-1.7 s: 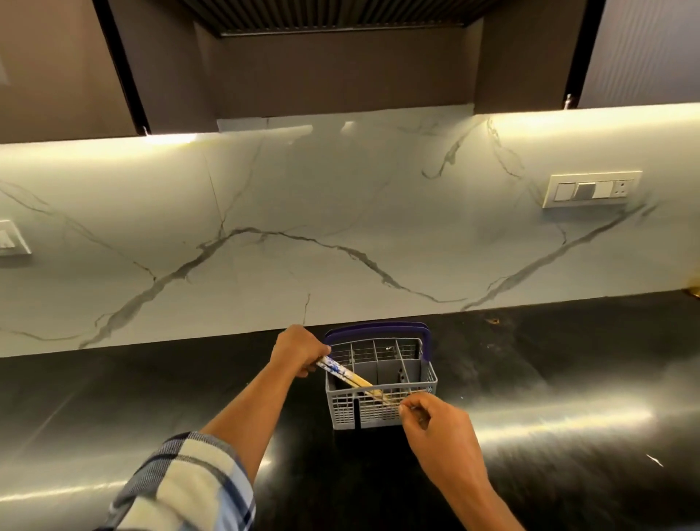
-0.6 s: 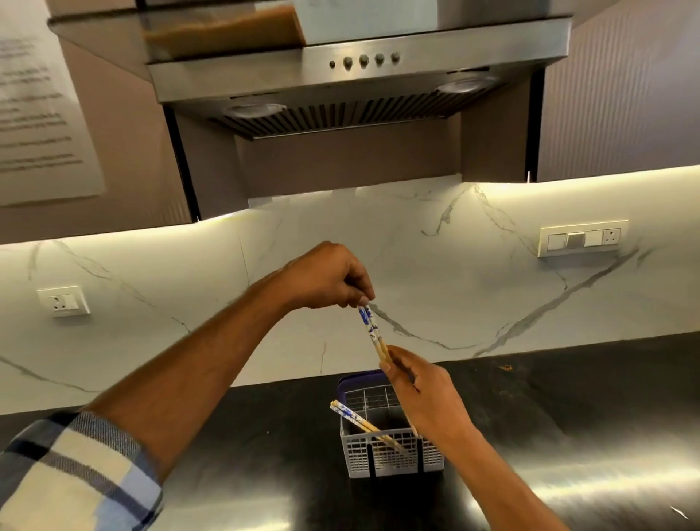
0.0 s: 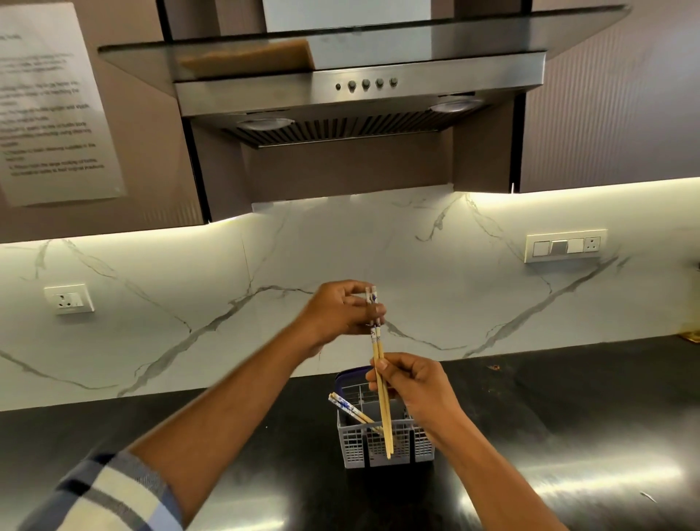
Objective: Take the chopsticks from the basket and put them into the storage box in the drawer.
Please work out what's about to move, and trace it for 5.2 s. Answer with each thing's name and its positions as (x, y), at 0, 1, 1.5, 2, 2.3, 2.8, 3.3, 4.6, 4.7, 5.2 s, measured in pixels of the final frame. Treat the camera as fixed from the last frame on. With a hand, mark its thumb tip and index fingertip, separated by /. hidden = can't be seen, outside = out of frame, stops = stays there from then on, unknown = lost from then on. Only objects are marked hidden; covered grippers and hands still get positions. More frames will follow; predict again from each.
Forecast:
pair of wooden chopsticks with blue-white tops: (382, 376) outside outside outside outside outside outside hidden hidden hidden
left hand: (382, 313)/(379, 297) outside outside outside outside outside outside (374, 520)/outside (350, 459)/(347, 471) (335, 399)/(336, 389)
right hand: (381, 364)/(371, 364) outside outside outside outside outside outside (372, 490)/(377, 499) (370, 443)/(371, 450) (352, 400)/(352, 401)

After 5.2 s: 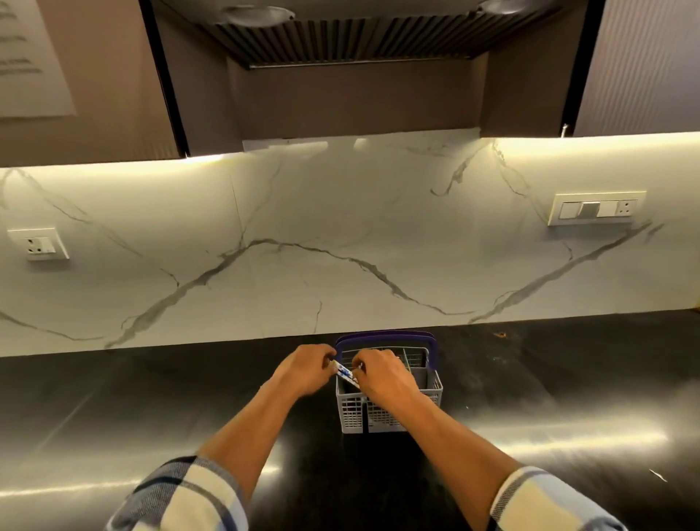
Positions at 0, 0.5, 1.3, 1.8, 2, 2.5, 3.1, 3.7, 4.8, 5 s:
pair of wooden chopsticks with blue-white tops: (362, 383) (362, 386) (372, 315) (361, 285) (368, 335) outside outside outside outside outside
left hand: (334, 367)/(336, 356) (340, 364)/(342, 363) (358, 269)/(364, 262) (350, 211)/(356, 208) (357, 267)/(362, 263) (391, 501)/(396, 491) outside outside outside outside
right hand: (354, 369)/(354, 370) (351, 372)/(349, 372) (364, 288)/(360, 284) (371, 327)/(364, 325) (376, 384)/(369, 385) outside outside outside outside outside

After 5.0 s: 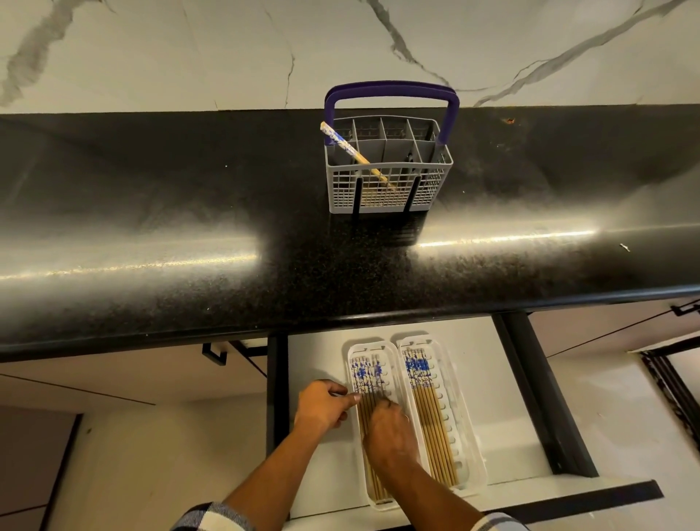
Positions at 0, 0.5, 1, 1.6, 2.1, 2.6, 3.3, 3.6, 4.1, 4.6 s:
wooden chopstick with blue-white top: (360, 159) (360, 159) (360, 159) (360, 159) (360, 161) (361, 162) outside outside outside outside
wooden chopstick with blue-white top: (361, 157) (361, 157) (361, 157) (361, 157) (361, 158) (363, 160) outside outside outside outside
left hand: (360, 397)/(347, 392) (360, 396)/(348, 393) (358, 394)/(346, 390) (344, 248)/(348, 257) (338, 136)/(331, 138) (339, 121)/(337, 120) outside outside outside outside
right hand: (373, 422)/(379, 402) (376, 415)/(376, 401) (376, 416)/(376, 396) (378, 271)/(394, 282) (381, 131)/(382, 135) (393, 149)/(388, 145) outside outside outside outside

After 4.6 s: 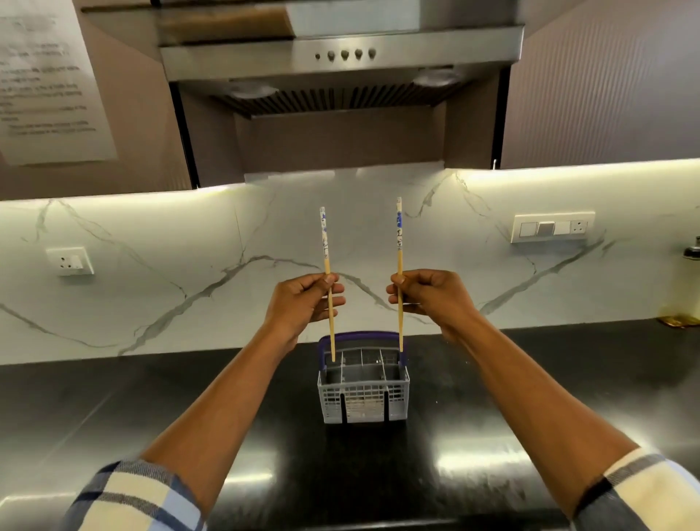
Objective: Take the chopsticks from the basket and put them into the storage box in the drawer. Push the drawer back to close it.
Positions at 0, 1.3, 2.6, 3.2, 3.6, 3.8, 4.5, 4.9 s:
wooden chopstick with blue-white top: (329, 287) outside outside hidden hidden hidden hidden hidden
wooden chopstick with blue-white top: (400, 278) outside outside hidden hidden hidden hidden hidden
left hand: (331, 281)/(339, 281) outside outside outside outside outside outside outside/(295, 519)
right hand: (399, 284)/(393, 286) outside outside outside outside outside outside outside/(488, 514)

